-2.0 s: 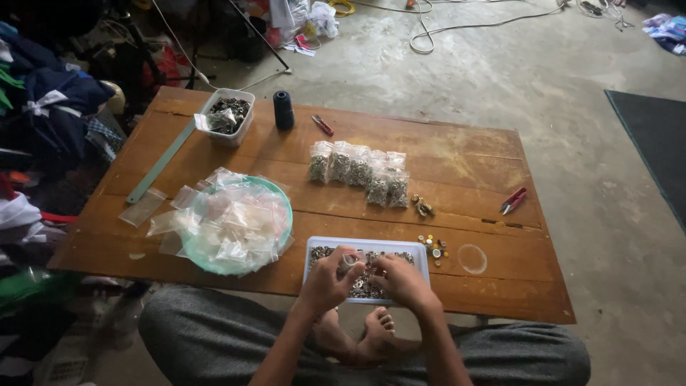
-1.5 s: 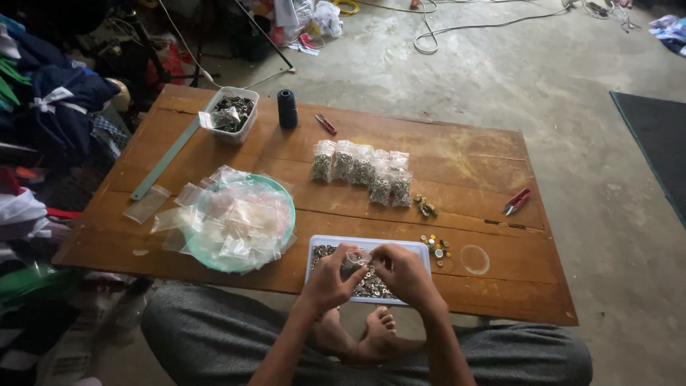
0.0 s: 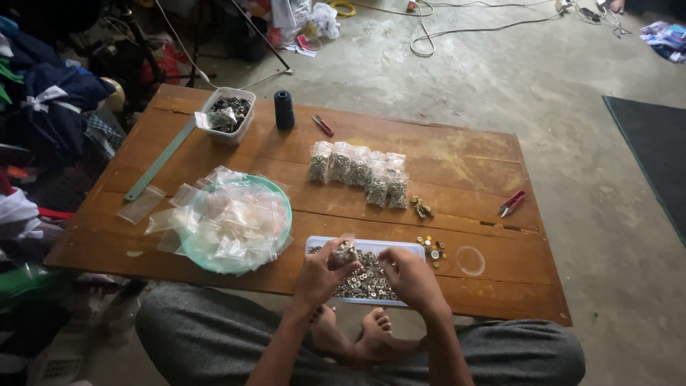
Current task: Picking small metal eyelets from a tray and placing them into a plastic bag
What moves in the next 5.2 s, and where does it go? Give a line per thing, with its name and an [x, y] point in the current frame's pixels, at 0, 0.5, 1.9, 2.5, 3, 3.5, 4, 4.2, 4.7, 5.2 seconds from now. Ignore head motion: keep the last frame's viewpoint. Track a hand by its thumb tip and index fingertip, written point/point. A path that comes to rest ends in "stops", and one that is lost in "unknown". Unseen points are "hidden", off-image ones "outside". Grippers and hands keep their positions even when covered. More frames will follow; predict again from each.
left hand: [362, 264]/[352, 239] [359, 262]/[350, 249] [363, 261]/[358, 255] [363, 262]/[354, 257] [353, 252]/[353, 257] [362, 259]/[351, 250] [362, 259]/[352, 252] [363, 262]/[355, 254] [367, 271]/[357, 260] [366, 271]/[358, 261]
right hand: [382, 264]/[379, 259] [369, 283]/[369, 276] [358, 252]/[350, 249] [362, 250]/[345, 252] [378, 253]/[369, 250] [358, 280]/[351, 277] [363, 271]/[362, 267] [363, 262]/[366, 258] [361, 264]/[358, 258] [368, 248]/[368, 245]

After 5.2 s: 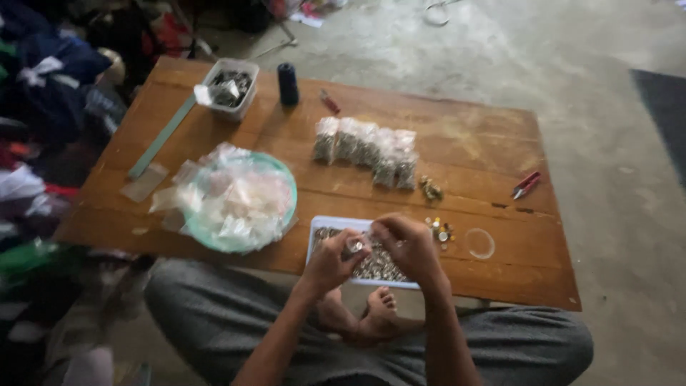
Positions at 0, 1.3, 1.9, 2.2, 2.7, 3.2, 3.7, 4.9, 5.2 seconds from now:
small clear plastic bag filled with eyelets: [355, 247] [354, 247] [353, 246] [354, 244] [354, 247] [354, 249] [347, 237] [365, 149] [367, 155]
left hand: [371, 252]/[364, 242] [371, 253]/[362, 244] [372, 252]/[359, 244] [374, 250]/[359, 244] [371, 252]/[359, 246] [362, 252]/[362, 242] [364, 245]/[356, 231] [335, 167]/[329, 163] [331, 166]/[331, 161]
right hand: [374, 229]/[374, 226] [366, 246]/[362, 237] [361, 244]/[360, 237] [362, 236]/[359, 234] [362, 235]/[358, 234] [361, 247]/[357, 247] [358, 233]/[363, 234] [365, 135]/[357, 132] [371, 154]/[366, 135]

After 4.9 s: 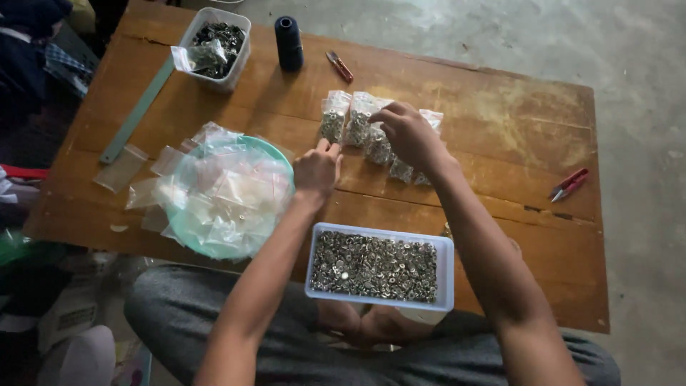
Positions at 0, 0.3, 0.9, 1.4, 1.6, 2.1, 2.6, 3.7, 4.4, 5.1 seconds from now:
small clear plastic bag: hidden hidden hidden hidden [243, 204] [260, 217] [381, 274] [387, 270] [371, 286] [380, 281]
left hand: [342, 160]/[335, 154] [337, 157]/[337, 151] [362, 271]/[374, 260] [272, 220]/[269, 214] [265, 215]/[262, 211] [270, 223]/[277, 214] [363, 269]/[372, 267] [370, 268]/[361, 248] [389, 308]/[385, 270] [395, 297]/[396, 274]
right hand: [380, 127]/[370, 124] [386, 147]/[380, 125] [406, 256]/[402, 240] [391, 274]/[392, 256] [391, 273]/[391, 255] [392, 272]/[392, 255] [403, 270]/[405, 230] [403, 264]/[406, 248] [380, 274]/[383, 250] [376, 275]/[374, 237]

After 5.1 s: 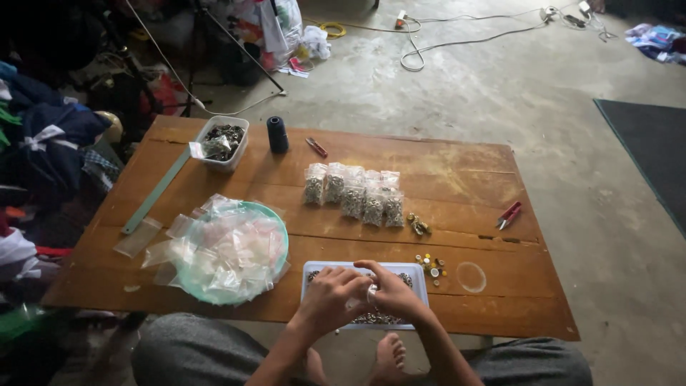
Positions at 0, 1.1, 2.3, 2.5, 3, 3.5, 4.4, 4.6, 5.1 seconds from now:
small clear plastic bag: [362, 297] [361, 284] [355, 291] [358, 291] [349, 281] [319, 262] [315, 263] [317, 260] [346, 281]
left hand: [374, 304]/[372, 284] [368, 299]/[368, 274] [361, 299]/[360, 277] [371, 303]/[364, 275] [362, 290]/[351, 269] [334, 256]/[322, 247] [330, 257]/[326, 246] [332, 257]/[327, 246] [360, 281]/[356, 265]
right hand: [359, 295]/[354, 265] [372, 304]/[364, 290] [367, 286]/[367, 283] [369, 287]/[367, 284] [374, 278]/[376, 278] [326, 308]/[324, 296] [328, 300]/[319, 290] [323, 310]/[322, 304] [378, 294]/[374, 291]

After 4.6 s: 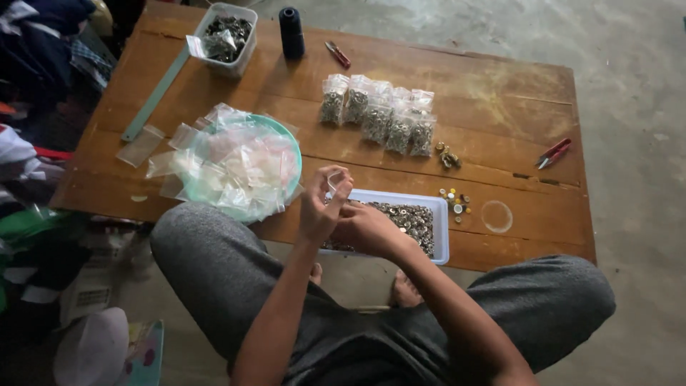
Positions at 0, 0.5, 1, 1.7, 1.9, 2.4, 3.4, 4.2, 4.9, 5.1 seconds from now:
small clear plastic bag: [333, 184] [363, 210] [375, 218] [368, 217] [370, 218] [367, 217] [378, 217] [379, 225] [372, 211] [371, 212]
left hand: [350, 183]/[346, 170] [378, 212]/[375, 194] [378, 229]/[387, 208] [386, 227]/[384, 201] [389, 231]/[388, 203] [387, 232]/[387, 206] [376, 229]/[375, 206] [387, 235]/[395, 211] [384, 226]/[385, 197] [384, 228]/[384, 196]
right hand: [335, 236]/[334, 231] [397, 226]/[392, 223] [392, 219]/[383, 215] [378, 225]/[378, 217] [386, 224]/[382, 223] [389, 229]/[377, 219] [398, 239]/[383, 219] [383, 243]/[368, 225] [394, 235]/[388, 224] [391, 232]/[391, 225]

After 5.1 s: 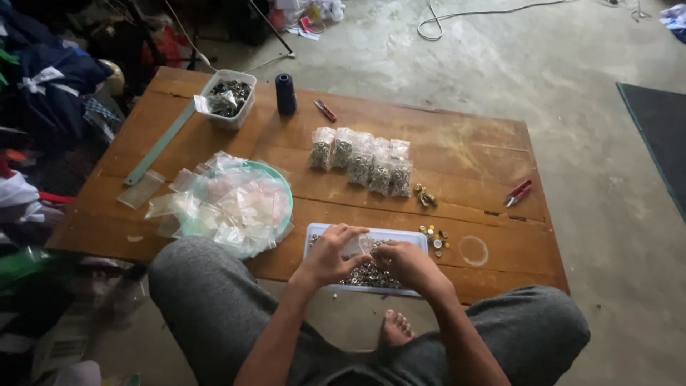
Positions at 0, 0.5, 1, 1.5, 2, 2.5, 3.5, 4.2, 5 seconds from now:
small clear plastic bag: [358, 246] [360, 251] [349, 241] [329, 229] [347, 237] [359, 251] [346, 239] [359, 241] [339, 219]
left hand: [370, 260]/[369, 231] [369, 266]/[372, 238] [368, 250]/[363, 228] [343, 233]/[338, 214] [362, 247]/[354, 220] [373, 260]/[371, 233] [362, 239]/[357, 221] [369, 247]/[368, 229] [347, 216]/[340, 206]
right hand: [378, 266]/[377, 260] [380, 257]/[378, 256] [380, 243]/[377, 240] [322, 268]/[328, 265] [366, 268]/[362, 267] [374, 249]/[370, 243] [379, 272]/[374, 270] [385, 254]/[384, 253] [389, 241]/[390, 235]

